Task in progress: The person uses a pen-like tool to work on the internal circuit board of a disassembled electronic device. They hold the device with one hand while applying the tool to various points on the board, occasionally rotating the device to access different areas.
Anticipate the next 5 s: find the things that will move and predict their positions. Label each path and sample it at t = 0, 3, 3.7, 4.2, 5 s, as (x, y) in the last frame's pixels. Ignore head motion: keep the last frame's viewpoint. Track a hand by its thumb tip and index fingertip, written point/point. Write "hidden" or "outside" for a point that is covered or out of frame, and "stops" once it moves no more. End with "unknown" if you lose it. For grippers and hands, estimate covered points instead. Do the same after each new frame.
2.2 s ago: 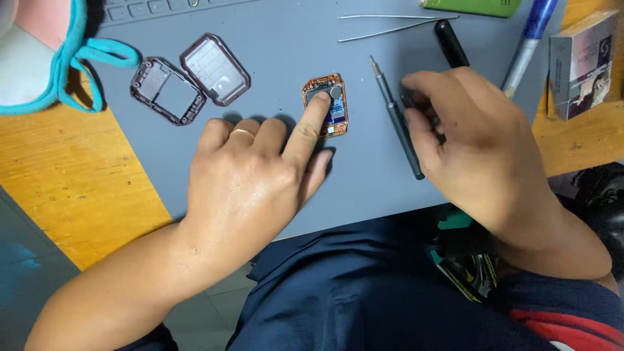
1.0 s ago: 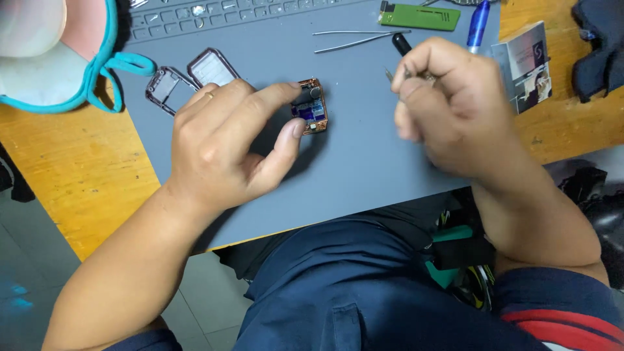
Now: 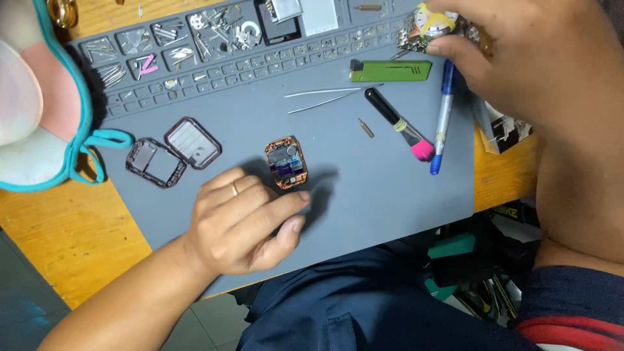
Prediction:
small metal screwdriver bit: hidden outside (403, 60) (404, 63) (322, 164)
left hand: (298, 218)/(302, 198) (307, 189)/(310, 183) (303, 184)/(307, 176) (305, 189)/(308, 178) (297, 196)/(294, 160)
right hand: (438, 42)/outside outside (443, 49)/(429, 50) (420, 71)/(434, 58) (341, 174)/(332, 163)

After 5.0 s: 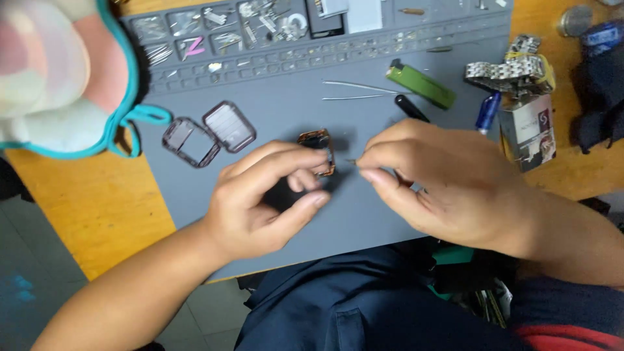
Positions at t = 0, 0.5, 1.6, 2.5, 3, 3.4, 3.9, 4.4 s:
dark gray precision screwdriver: hidden (340, 220) (331, 228) (313, 188) (444, 132) (474, 65) (472, 67) (490, 33)
small metal screwdriver bit: (353, 162) (326, 221) (324, 227) (348, 160) (359, 128) (387, 58) (371, 52) (395, 12)
left hand: (324, 193)/(325, 156) (310, 227)/(318, 221) (305, 239)/(314, 229) (225, 171)/(229, 153) (303, 215)/(299, 197) (321, 235)/(308, 220) (319, 217)/(308, 201) (317, 210)/(307, 196)
right hand: (371, 175)/(365, 162) (307, 216)/(315, 135) (302, 213)/(302, 147) (353, 267)/(351, 137) (442, 129)/(434, 115) (452, 61)/(455, 42) (444, 60)/(451, 48) (471, 19)/(476, 12)

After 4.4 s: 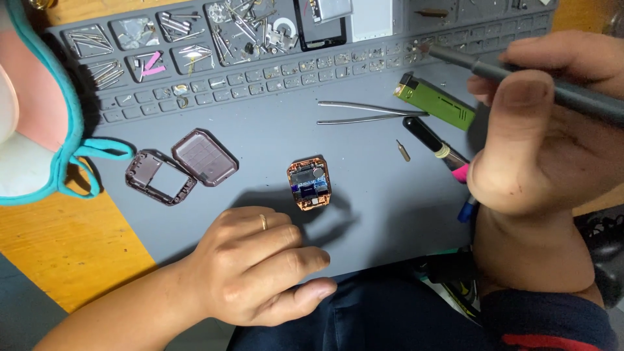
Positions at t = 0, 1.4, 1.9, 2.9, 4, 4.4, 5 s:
dark gray precision screwdriver: (541, 86) (539, 68) (539, 64) (403, 221) (412, 207) (412, 219) (414, 214)
copper smartwatch body with circuit board: (309, 182) (309, 182) (309, 182) (309, 182) (316, 175) (323, 171) (323, 171)
small metal screwdriver bit: (423, 47) (420, 52) (418, 49) (315, 210) (327, 166) stops
left hand: (332, 286)/(319, 260) (333, 282)/(326, 254) (332, 279)/(326, 254) (274, 214)/(302, 206) (328, 239)/(329, 225) (311, 234)/(329, 199) (316, 230)/(335, 199)
right hand: (524, 74)/(521, 51) (521, 52)/(507, 48) (505, 46)/(493, 51) (436, 239)/(414, 204) (389, 215)/(398, 189) (369, 224)/(383, 187) (371, 217)/(376, 179)

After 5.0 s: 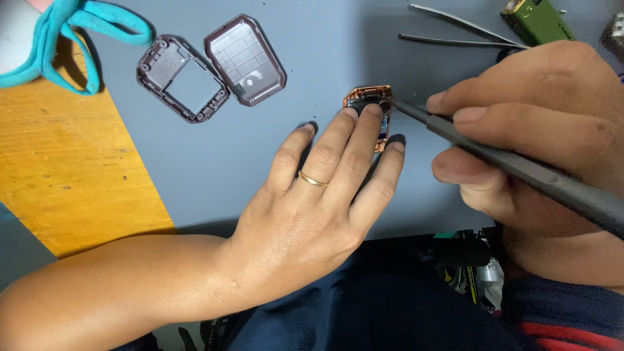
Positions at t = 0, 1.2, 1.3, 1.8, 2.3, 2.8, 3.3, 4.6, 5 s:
dark gray precision screwdriver: (517, 168) (511, 164) (510, 165) (510, 163) (524, 127) (418, 180) (491, 90) (566, 90) (558, 135)
small metal screwdriver bit: (394, 101) (391, 98) (391, 99) (390, 97) (393, 101) (428, 70) (452, 48) (427, 68) (402, 102)
left hand: (368, 180)/(393, 145) (364, 173)/(384, 133) (365, 172)/(382, 135) (366, 173)/(383, 136) (359, 178)/(388, 137) (392, 212)/(393, 131) (383, 194)/(387, 142) stops
right hand: (448, 169)/(464, 119) (434, 162)/(457, 117) (438, 160)/(452, 117) (423, 160)/(453, 116) (479, 155)/(485, 45) (448, 115)/(388, 125) (458, 115)/(497, 93) (494, 88)/(485, 44) (522, 152)/(497, 91)

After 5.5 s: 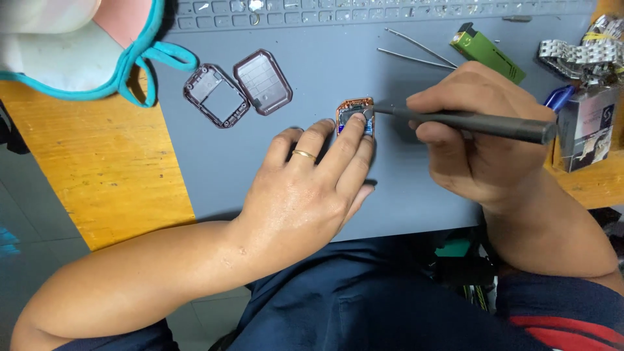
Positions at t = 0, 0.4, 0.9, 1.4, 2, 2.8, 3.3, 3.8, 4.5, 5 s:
dark gray precision screwdriver: (468, 121) (465, 120) (444, 137) (443, 120) (442, 139) (431, 142) (436, 136) (448, 125) (445, 124) (453, 131)
right hand: (426, 129)/(417, 101) (427, 128)/(424, 102) (385, 147)/(408, 107) (391, 125)/(406, 90) (384, 150)/(413, 117) (387, 148)/(396, 115) (391, 134)/(390, 111) (397, 146)/(405, 90) (402, 125)/(399, 91) (391, 149)/(408, 83)

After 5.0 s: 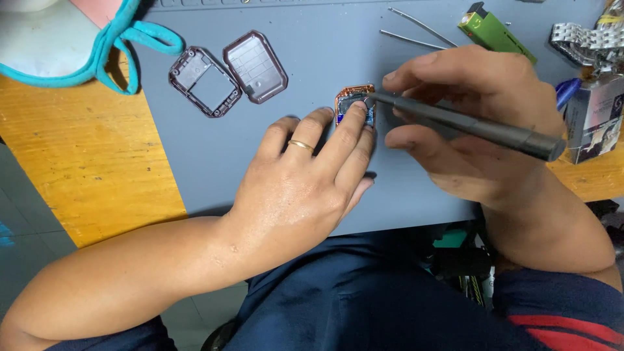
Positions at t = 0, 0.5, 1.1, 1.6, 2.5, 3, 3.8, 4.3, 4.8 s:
dark gray precision screwdriver: (466, 123) (464, 124) (435, 85) (422, 105) (424, 147) (426, 153) (423, 168) (497, 140) (495, 150)
copper smartwatch body with circuit board: (355, 107) (355, 108) (356, 115) (363, 119) (375, 144) (377, 144) (363, 92) (375, 95) (378, 100)
dark purple watch back cover: (255, 66) (255, 66) (252, 65) (247, 80) stops
small metal screwdriver bit: (371, 95) (371, 95) hidden hidden hidden hidden hidden (392, 134) (379, 129)
left hand: (368, 176)/(367, 126) (368, 175)/(367, 125) (355, 123)/(341, 73) (357, 125)/(359, 112) (358, 143)/(368, 138) (351, 153)/(365, 137) (337, 119)/(367, 88) (350, 121)/(370, 75) (349, 125)/(368, 81)
right hand: (397, 143)/(417, 69) (394, 124)/(422, 100) (398, 104)/(412, 74) (383, 121)/(389, 99) (370, 154)/(391, 126) (377, 149)/(395, 130) (397, 129)/(412, 136) (576, 160)/(519, 131) (532, 191)/(478, 144)

